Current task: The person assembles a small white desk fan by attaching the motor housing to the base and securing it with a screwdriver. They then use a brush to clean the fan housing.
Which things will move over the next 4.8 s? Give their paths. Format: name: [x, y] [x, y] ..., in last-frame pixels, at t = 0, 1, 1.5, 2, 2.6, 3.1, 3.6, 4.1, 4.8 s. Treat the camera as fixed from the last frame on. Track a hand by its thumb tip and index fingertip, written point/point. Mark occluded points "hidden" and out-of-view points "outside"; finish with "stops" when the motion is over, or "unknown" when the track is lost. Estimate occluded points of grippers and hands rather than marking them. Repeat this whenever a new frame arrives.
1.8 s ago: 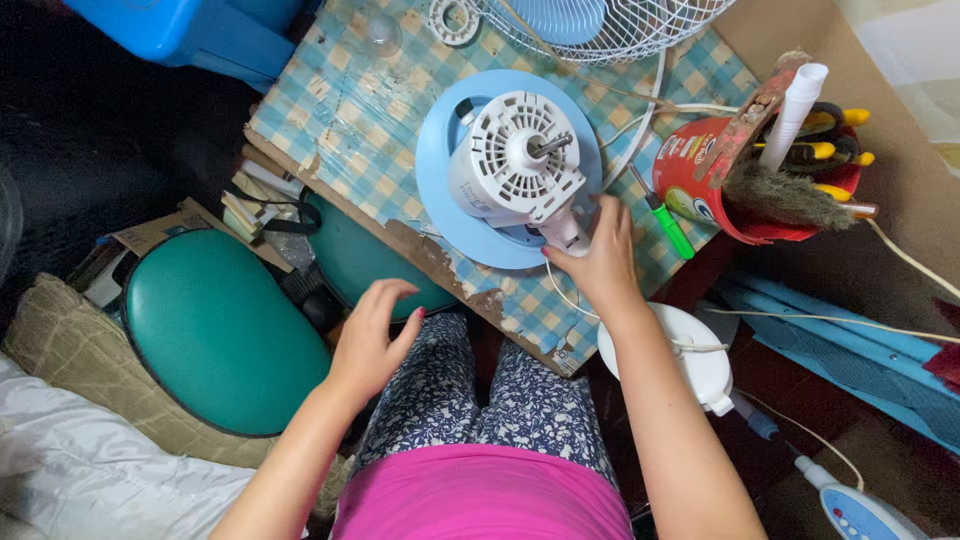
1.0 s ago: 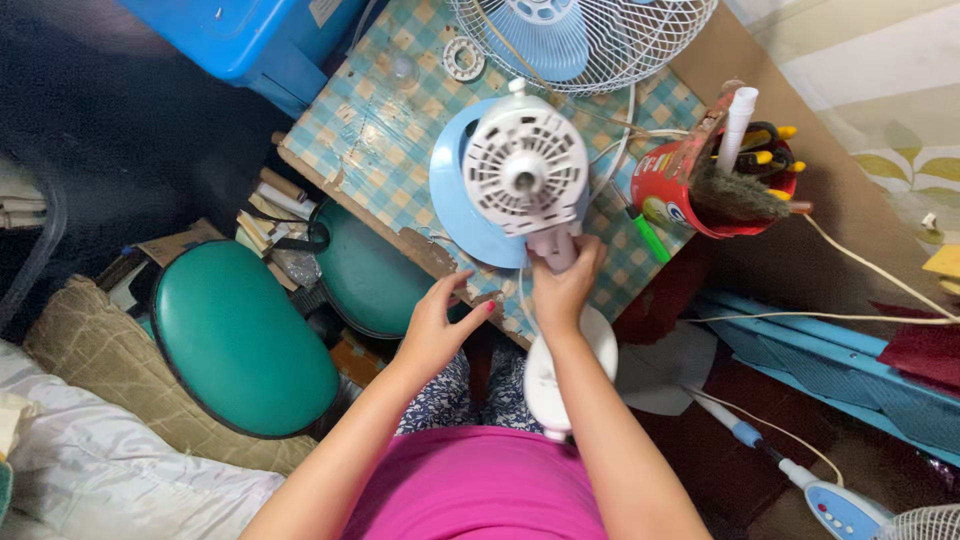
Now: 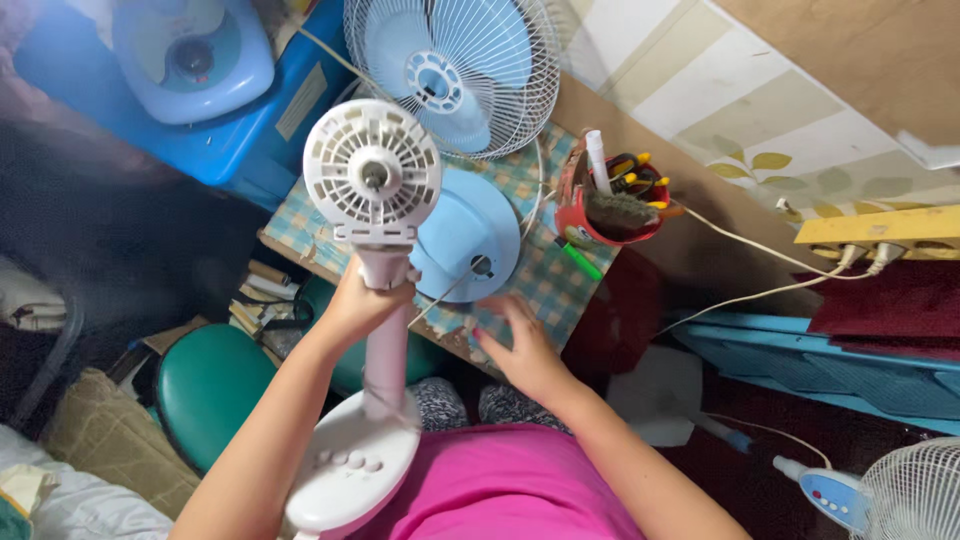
white desk fan body with motor housing: [382, 262] [416, 279] [416, 286] [418, 289] [424, 262] [455, 268] [443, 259] [429, 261] [428, 273]
wide wooden paintbrush with red tip: [619, 213] [613, 194] [635, 252] [541, 366] [585, 39] [535, 124] [465, 185] [482, 161] [712, 140]
left hand: [415, 283]/[408, 254] [439, 304]/[428, 264] [437, 309]/[431, 270] [438, 315]/[441, 272] [447, 289]/[446, 243] [472, 292]/[470, 241] [466, 284]/[456, 237] [450, 283]/[438, 235] [449, 295]/[442, 248]
right hand: [475, 332]/[482, 301] [625, 215]/[639, 197] [694, 248]/[676, 229] [569, 389]/[561, 358] [592, 79]/[647, 64] [595, 143]/[609, 105] [542, 173]/[530, 151] [545, 139]/[551, 117] [786, 187]/[728, 166]

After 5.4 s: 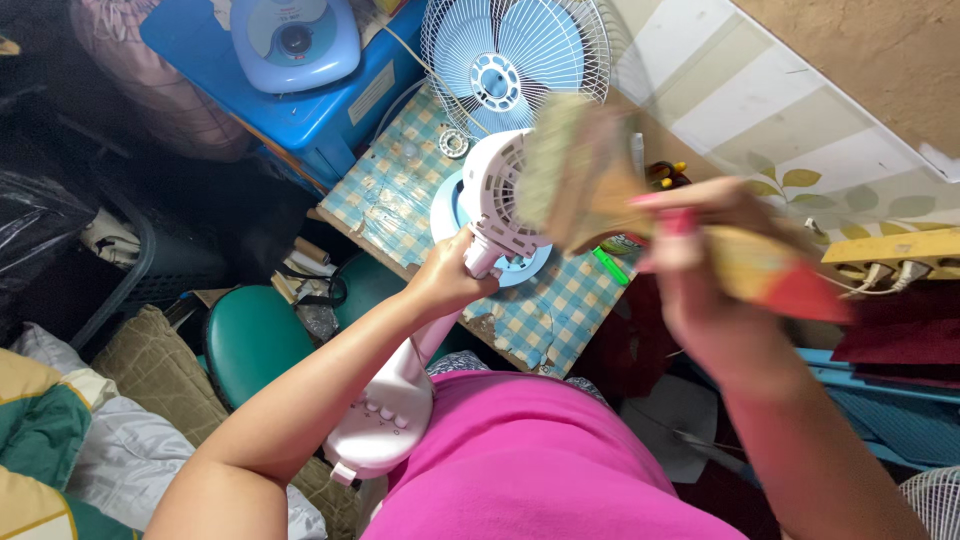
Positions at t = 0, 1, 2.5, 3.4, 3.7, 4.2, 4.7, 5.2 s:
white desk fan body with motor housing: [482, 253] [479, 257] [462, 266] [480, 266] [481, 274] [478, 265] [469, 290] [477, 270]
wide wooden paintbrush with red tip: [622, 202] [529, 242] [721, 170] [676, 113] [663, 143] [650, 275] [564, 302] [607, 288]
left hand: [497, 278]/[496, 233] [497, 280]/[492, 237] [492, 298]/[504, 266] [502, 283]/[523, 278] [501, 299]/[527, 292] [483, 284]/[512, 278] [482, 292]/[506, 292] [459, 277]/[511, 286]
right hand: [673, 223]/[662, 219] [534, 261]/[538, 252] [863, 150]/[832, 158] [791, 50]/[778, 70] [810, 112]/[798, 121] [689, 310]/[702, 298] [613, 386]/[583, 340] [653, 328]/[659, 319]

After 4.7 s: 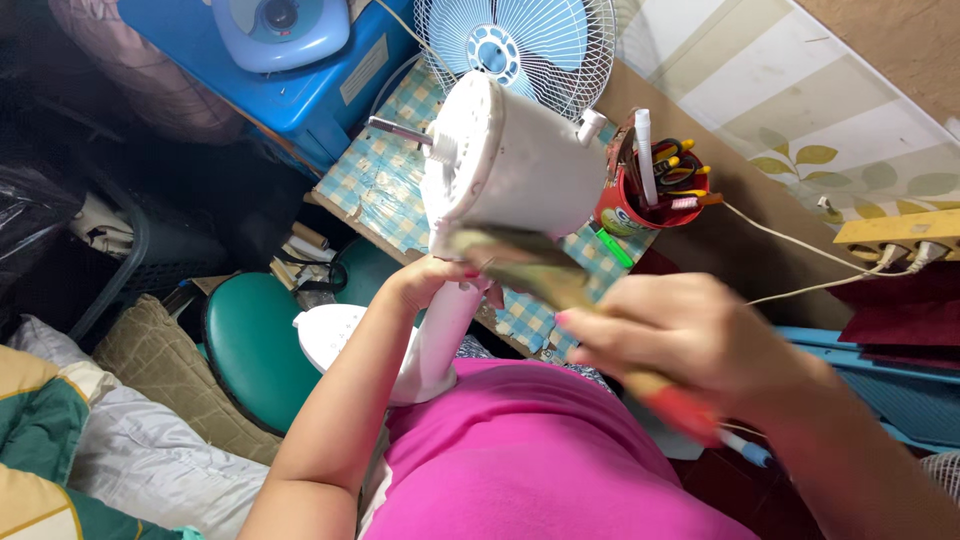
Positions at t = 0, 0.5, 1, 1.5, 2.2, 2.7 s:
white desk fan body with motor housing: [462, 270] [470, 250] [465, 251] [458, 250] [454, 239] [459, 227]
wide wooden paintbrush with red tip: [555, 285] [601, 269] [708, 229] [677, 234] [602, 280] [571, 260]
left hand: [475, 273]/[501, 271] [451, 257]/[506, 265] [424, 240]/[505, 243] [406, 214]/[496, 234] [402, 214]/[478, 232] [415, 199]/[481, 219]
right hand: [605, 370]/[574, 325] [647, 311]/[654, 302] [806, 266]/[785, 252] [760, 289]/[745, 261] [594, 306]/[588, 286] [543, 256]/[531, 273]

